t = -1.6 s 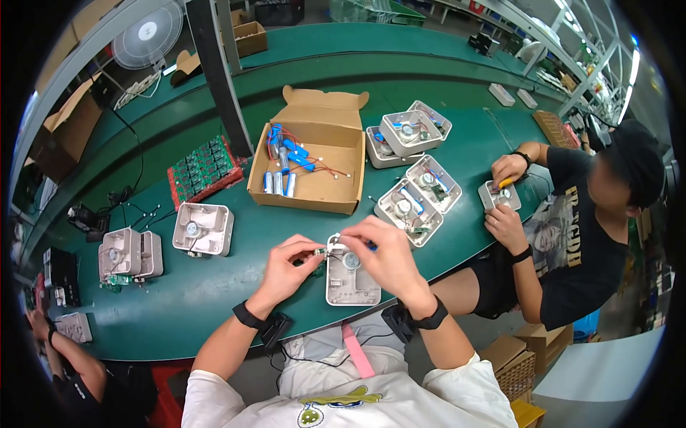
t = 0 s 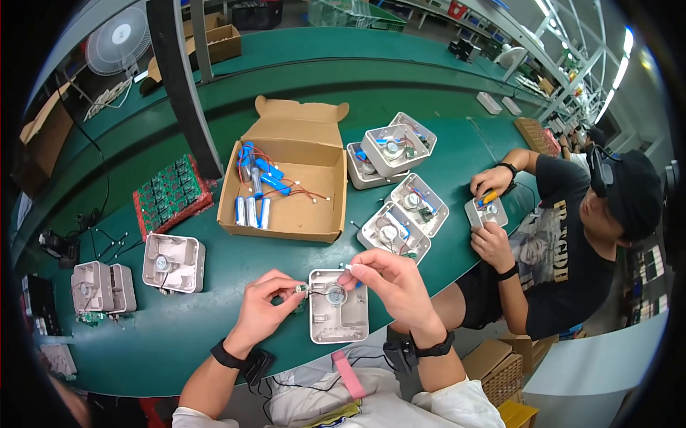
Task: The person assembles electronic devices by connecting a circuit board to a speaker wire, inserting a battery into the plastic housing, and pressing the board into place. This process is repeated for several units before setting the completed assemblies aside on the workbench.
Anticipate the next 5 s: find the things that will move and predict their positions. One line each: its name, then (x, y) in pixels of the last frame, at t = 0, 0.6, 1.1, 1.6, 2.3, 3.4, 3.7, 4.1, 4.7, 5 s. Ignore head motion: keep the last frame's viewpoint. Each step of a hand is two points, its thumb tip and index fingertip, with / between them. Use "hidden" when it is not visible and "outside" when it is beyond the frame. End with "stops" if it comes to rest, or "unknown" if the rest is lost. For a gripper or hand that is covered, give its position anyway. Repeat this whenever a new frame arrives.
blue battery with red wire: (359, 280) (361, 282) (349, 286) (354, 292) hidden hidden (351, 287) (354, 285) (343, 277) (341, 278)
small green circuit board: (301, 291) (298, 291) (304, 287) (301, 286) (304, 287) (301, 292) (298, 288) (304, 303) (339, 326) (334, 330)
left hand: (302, 298)/(303, 286) (299, 296)/(300, 285) (303, 295)/(305, 284) (301, 293)/(303, 284) (307, 290)/(308, 280) (304, 291)/(309, 279) (299, 291)/(303, 279) (306, 292)/(307, 284) (317, 312)/(311, 313) (316, 316)/(311, 316)
right hand: (353, 273)/(345, 274) (360, 267)/(347, 268) (328, 298)/(327, 291) (360, 285)/(358, 279) (324, 287)/(323, 282) (321, 291)/(322, 287) (356, 282)/(361, 260) (359, 297)/(363, 266) (346, 345)/(354, 320) (344, 343)/(354, 320)

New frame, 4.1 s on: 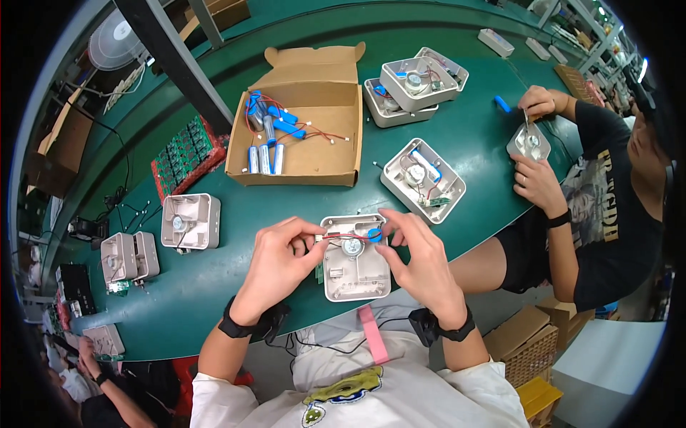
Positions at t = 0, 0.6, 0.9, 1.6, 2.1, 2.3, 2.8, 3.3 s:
white plastic housing with speaker: (356, 258) (355, 250) (351, 252) (372, 222) (418, 183) (423, 179) stops
blue battery with red wire: (374, 234) (363, 226) (362, 226) (379, 202) hidden hidden hidden hidden
small green circuit board: (319, 255) (357, 281) (352, 285) (386, 253) (438, 204) (443, 198) stops
white housing with speaker and dangling board: (104, 340) (104, 340) (104, 340) (104, 340) (104, 340) (143, 315) (176, 311) (222, 300)
white housing with speaker and dangling board: hidden hidden hidden (132, 321) (132, 321) (132, 321) (159, 303) (184, 305)
white housing with speaker and dangling board: hidden hidden hidden (114, 333) (114, 333) (114, 333) (114, 333) (134, 328)
left hand: (322, 243)/(323, 234) (334, 265)/(327, 267) (334, 269)/(328, 270) (360, 289)/(360, 265) (179, 305)/(169, 292) (165, 331)/(154, 323) (158, 322)/(143, 316) (181, 327)/(172, 320)
right hand: (382, 248)/(383, 212) (367, 303)/(375, 275) (364, 301)/(374, 274) (378, 271)/(392, 240) (430, 220)/(444, 190) (436, 218)/(454, 187) (234, 339)/(184, 312) (242, 332)/(206, 307)

